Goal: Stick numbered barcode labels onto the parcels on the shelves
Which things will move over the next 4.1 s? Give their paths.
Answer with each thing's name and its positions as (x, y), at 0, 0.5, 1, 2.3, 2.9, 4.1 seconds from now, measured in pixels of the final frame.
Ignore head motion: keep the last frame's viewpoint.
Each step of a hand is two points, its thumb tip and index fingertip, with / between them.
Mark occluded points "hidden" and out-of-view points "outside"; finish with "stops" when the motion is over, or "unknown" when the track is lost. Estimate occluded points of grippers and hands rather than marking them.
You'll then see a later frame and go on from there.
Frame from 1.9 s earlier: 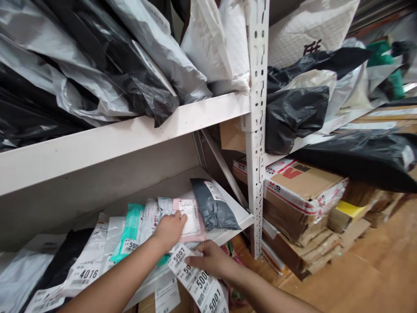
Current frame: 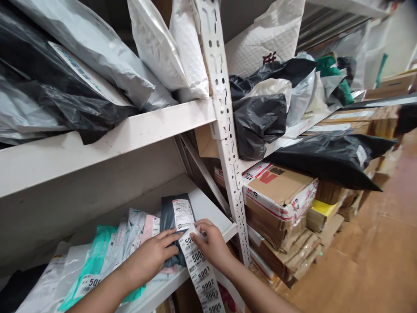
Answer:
strip of numbered barcode labels: (202, 274) (195, 277) (192, 280) (184, 287) (168, 307) (194, 303)
barcode label 5008: (189, 240) (187, 240) (181, 245) (173, 246) (171, 252) (171, 247)
barcode label 5001: (203, 275) (194, 278) (192, 282) (183, 283) (167, 294) (185, 233)
barcode label 5002: (208, 287) (198, 295) (198, 295) (190, 303) outside (187, 250)
barcode label 5003: (211, 297) (202, 312) (203, 307) hidden outside (189, 269)
barcode label 5005: (214, 309) hidden hidden hidden hidden (192, 286)
left hand: (170, 264)/(176, 259) (179, 239)/(175, 243) (180, 238)/(177, 241) (177, 236)/(172, 241) (174, 241)/(172, 246) (161, 250)/(166, 232)
right hand: (192, 234)/(195, 238) (188, 235)/(190, 237) (184, 236)/(191, 247) (174, 254)/(180, 263) (164, 285)/(163, 299) (184, 225)/(186, 230)

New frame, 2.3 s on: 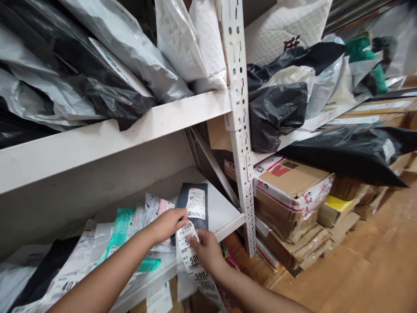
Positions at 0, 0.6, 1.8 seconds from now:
strip of numbered barcode labels: (195, 263) (182, 278) (205, 278)
barcode label 5001: (195, 260) (181, 268) (196, 219)
barcode label 5002: (201, 276) (182, 293) (198, 233)
barcode label 5003: hidden outside (200, 250)
left hand: (189, 220)/(184, 225) (186, 225)/(184, 229) (175, 232)/(179, 217)
right hand: (186, 235)/(192, 244) (180, 259)/(177, 271) (196, 212)/(196, 216)

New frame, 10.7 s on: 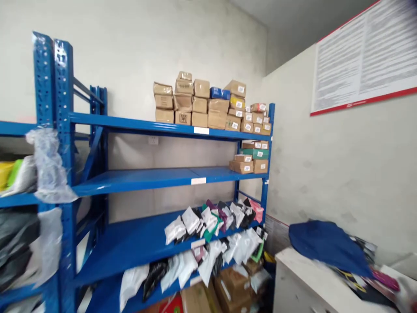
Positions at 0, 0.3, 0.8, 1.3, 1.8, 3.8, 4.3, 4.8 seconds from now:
strip of numbered barcode labels: hidden (200, 186) (194, 161) (198, 153) (216, 150) hidden hidden (207, 150)
barcode label 5001: hidden (205, 177) (214, 129) (216, 121) stops
barcode label 5002: hidden (197, 180) (195, 151) (199, 144) (220, 133) hidden hidden (221, 104)
barcode label 5003: hidden (195, 190) (194, 158) (198, 149) (220, 140) hidden hidden (207, 137)
barcode label 5005: hidden hidden (192, 165) (198, 157) (217, 146) hidden hidden (206, 144)
barcode label 5006: hidden hidden hidden hidden (216, 152) hidden hidden (207, 150)
barcode label 5007: hidden hidden hidden hidden (216, 157) hidden hidden (207, 156)

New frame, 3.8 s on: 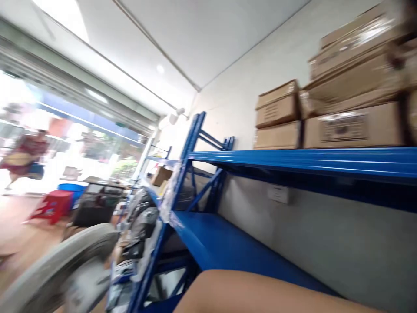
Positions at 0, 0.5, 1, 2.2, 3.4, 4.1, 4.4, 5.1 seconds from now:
strip of numbered barcode labels: hidden hidden hidden hidden hidden hidden outside (388, 268)
barcode label 5009: hidden hidden hidden hidden hidden hidden outside (404, 244)

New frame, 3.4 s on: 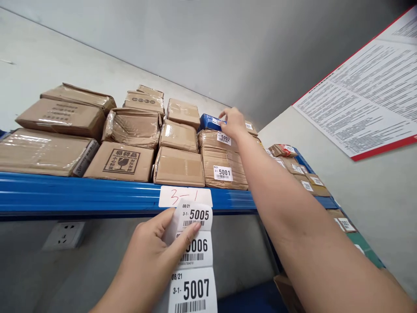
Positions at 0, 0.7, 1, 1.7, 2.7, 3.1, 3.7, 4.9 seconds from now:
strip of numbered barcode labels: (194, 261) (177, 305) (160, 312) outside outside outside (109, 309) (125, 289)
barcode label 5005: (196, 217) (184, 221) (173, 184) (171, 165) stops
barcode label 5006: (194, 248) (183, 255) (173, 209) (141, 206) (185, 137) (182, 135) stops
barcode label 5007: (194, 291) (174, 312) (166, 248) (117, 256) (122, 214) (110, 178) (120, 170) (160, 120)
barcode label 5009: hidden outside (161, 298) (101, 312) (117, 254) (109, 214) (127, 198) (136, 174)
left hand: (201, 225)/(195, 225) (183, 209)/(175, 237) (179, 214)/(173, 219) (127, 221)/(144, 235) (114, 229)/(117, 243) (105, 191)/(125, 201) (125, 170)/(129, 191) (133, 182)/(123, 207)
right hand: (222, 123)/(219, 118) (184, 211)/(189, 213) (178, 177)/(180, 180) (135, 201)/(145, 193) (186, 136)/(197, 126) (115, 168)/(125, 170) (116, 165)/(138, 166) (171, 116)/(173, 120)

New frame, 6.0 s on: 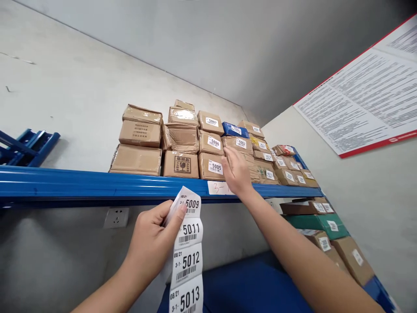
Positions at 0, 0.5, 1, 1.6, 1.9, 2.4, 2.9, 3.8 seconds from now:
strip of numbered barcode labels: (187, 252) (178, 289) (133, 305) (177, 309) (168, 310) (170, 296) (155, 284) (157, 279)
barcode label 5009: (190, 205) (181, 209) (159, 208) (182, 165) (183, 165) (183, 165) (182, 164) (180, 162)
left hand: (186, 207)/(184, 223) (183, 199)/(178, 218) (162, 206)/(157, 224) (178, 222)/(165, 247) (173, 212)/(162, 234) (176, 202)/(167, 220) (181, 200)/(172, 203) (181, 198)/(178, 198)
right hand: (220, 159)/(218, 151) (184, 205)/(189, 209) (162, 205)/(169, 205) (186, 162)/(188, 157) (183, 165)/(184, 158) (189, 161)/(196, 157) (186, 164)/(195, 156) (189, 165)/(182, 165)

